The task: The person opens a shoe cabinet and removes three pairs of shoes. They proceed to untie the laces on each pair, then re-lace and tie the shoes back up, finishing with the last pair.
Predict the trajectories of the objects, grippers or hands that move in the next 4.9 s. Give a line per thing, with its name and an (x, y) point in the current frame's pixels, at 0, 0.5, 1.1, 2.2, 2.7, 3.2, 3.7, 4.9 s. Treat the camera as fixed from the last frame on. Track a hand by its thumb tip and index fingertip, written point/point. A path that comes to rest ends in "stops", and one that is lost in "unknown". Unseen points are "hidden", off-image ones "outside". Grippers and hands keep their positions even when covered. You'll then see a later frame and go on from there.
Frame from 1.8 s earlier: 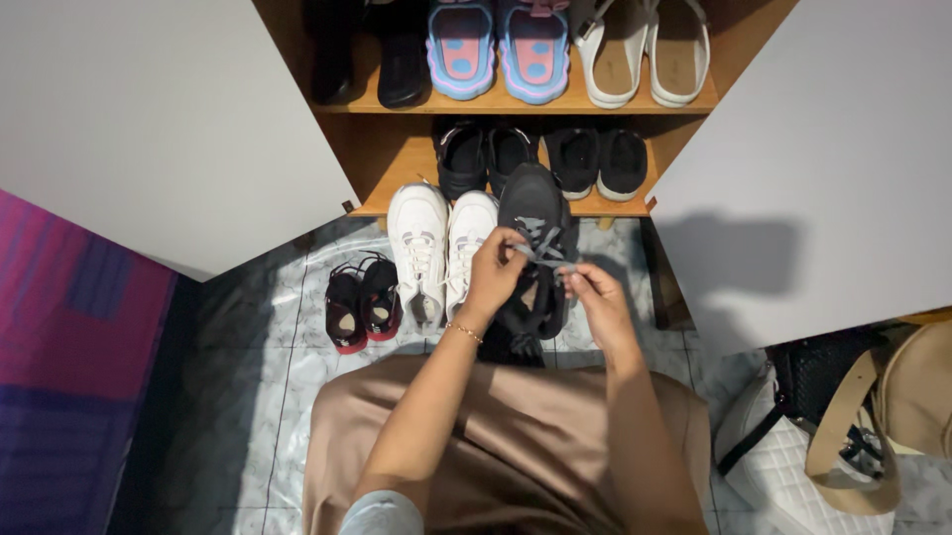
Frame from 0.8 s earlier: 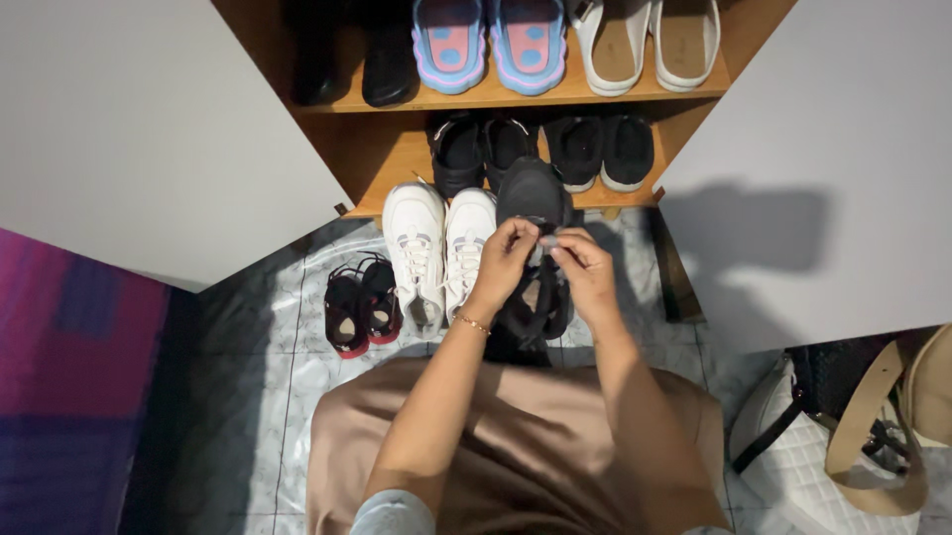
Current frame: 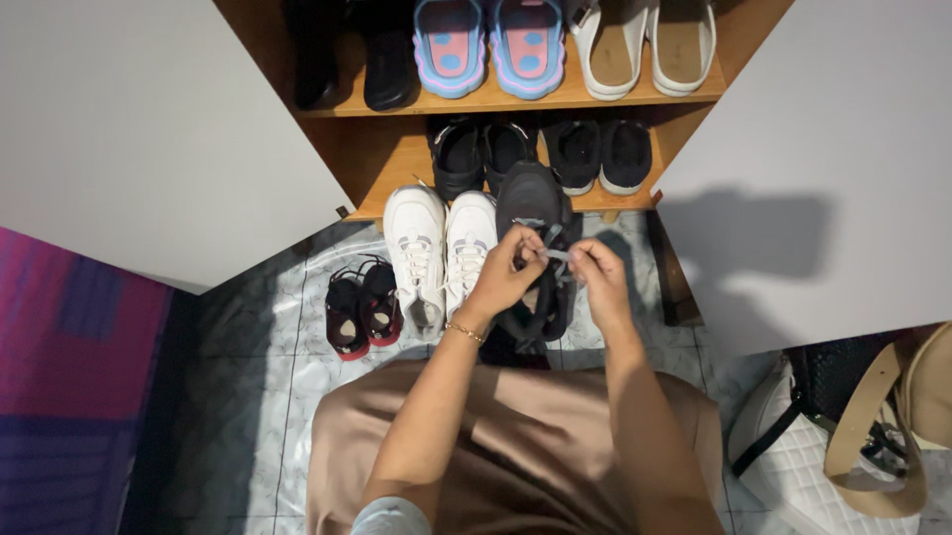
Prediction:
left hand: (544, 260)/(538, 248) (550, 261)/(549, 255) (545, 258)/(545, 251) (549, 253)/(542, 253) (543, 244)/(539, 243) (548, 261)/(542, 247) (519, 266)/(509, 254) (540, 255)/(541, 251)
right hand: (574, 255)/(571, 257) (555, 266)/(560, 251) (556, 264)/(566, 260) (551, 260)/(559, 251) (550, 259)/(555, 255) (553, 254)/(560, 254) (557, 251)/(562, 253) (544, 257)/(554, 250)

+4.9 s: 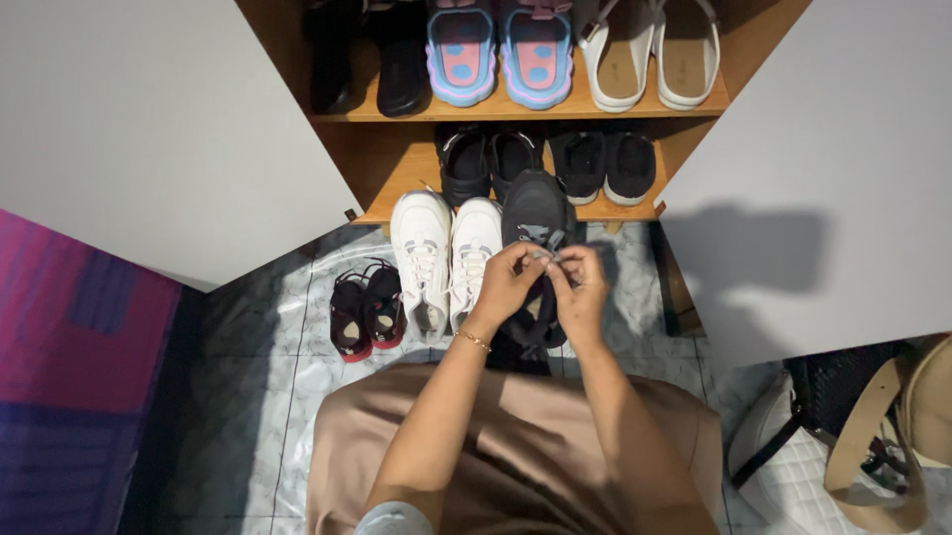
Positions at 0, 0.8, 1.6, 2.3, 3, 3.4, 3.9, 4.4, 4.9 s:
grey shoelace: (540, 254) (537, 259) (540, 261) (542, 261) (538, 262) (536, 266) (540, 265) (557, 268) (548, 266)
left hand: (544, 262)/(545, 257) (533, 270)/(535, 247) (538, 268)/(535, 258) (511, 265)/(512, 261) (512, 272)/(508, 273) (504, 274)/(501, 274) (518, 269)/(517, 261) (543, 273)/(548, 265) (539, 253)/(536, 253)
right hand: (548, 263)/(559, 256) (551, 266)/(549, 256) (548, 270)/(542, 267) (577, 269)/(577, 258) (577, 265)/(576, 263) (576, 269)/(575, 267) (567, 267)/(566, 257) (573, 234)/(571, 233) (549, 233)/(553, 216)

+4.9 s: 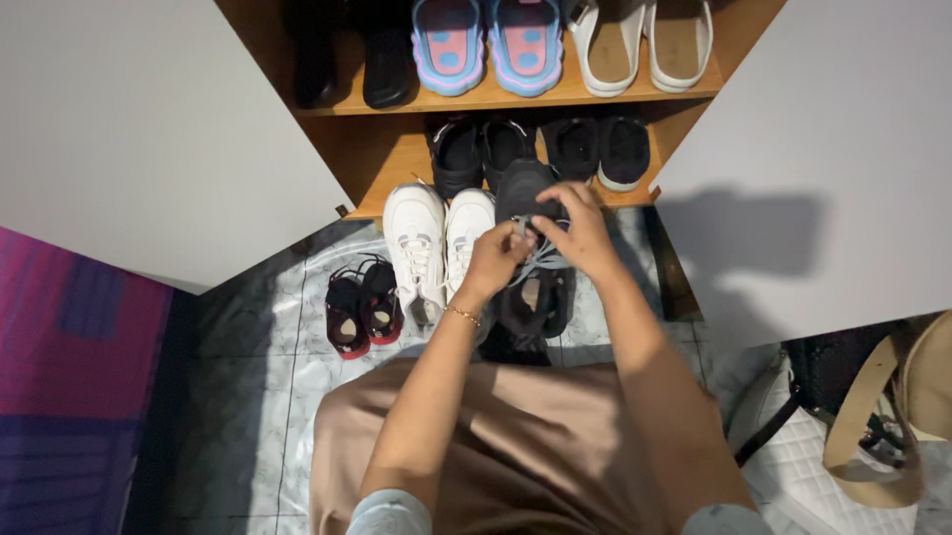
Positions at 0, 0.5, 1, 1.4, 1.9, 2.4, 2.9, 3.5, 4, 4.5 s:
left hand: (531, 242)/(528, 242) (497, 215)/(496, 211) (492, 213)/(485, 209) (507, 244)/(494, 192) (524, 243)/(525, 233) (534, 254)/(537, 247) (533, 241)/(538, 237) (543, 250)/(542, 242) (537, 239)/(534, 244) (530, 252)/(523, 241)
right hand: (539, 221)/(543, 203) (555, 254)/(557, 249) (537, 248)/(539, 241) (537, 243)/(538, 234) (538, 243)/(538, 233) (541, 232)/(534, 226) (561, 259)/(560, 242) (551, 235)/(550, 215) (547, 251)/(546, 246) (545, 245)/(544, 235)

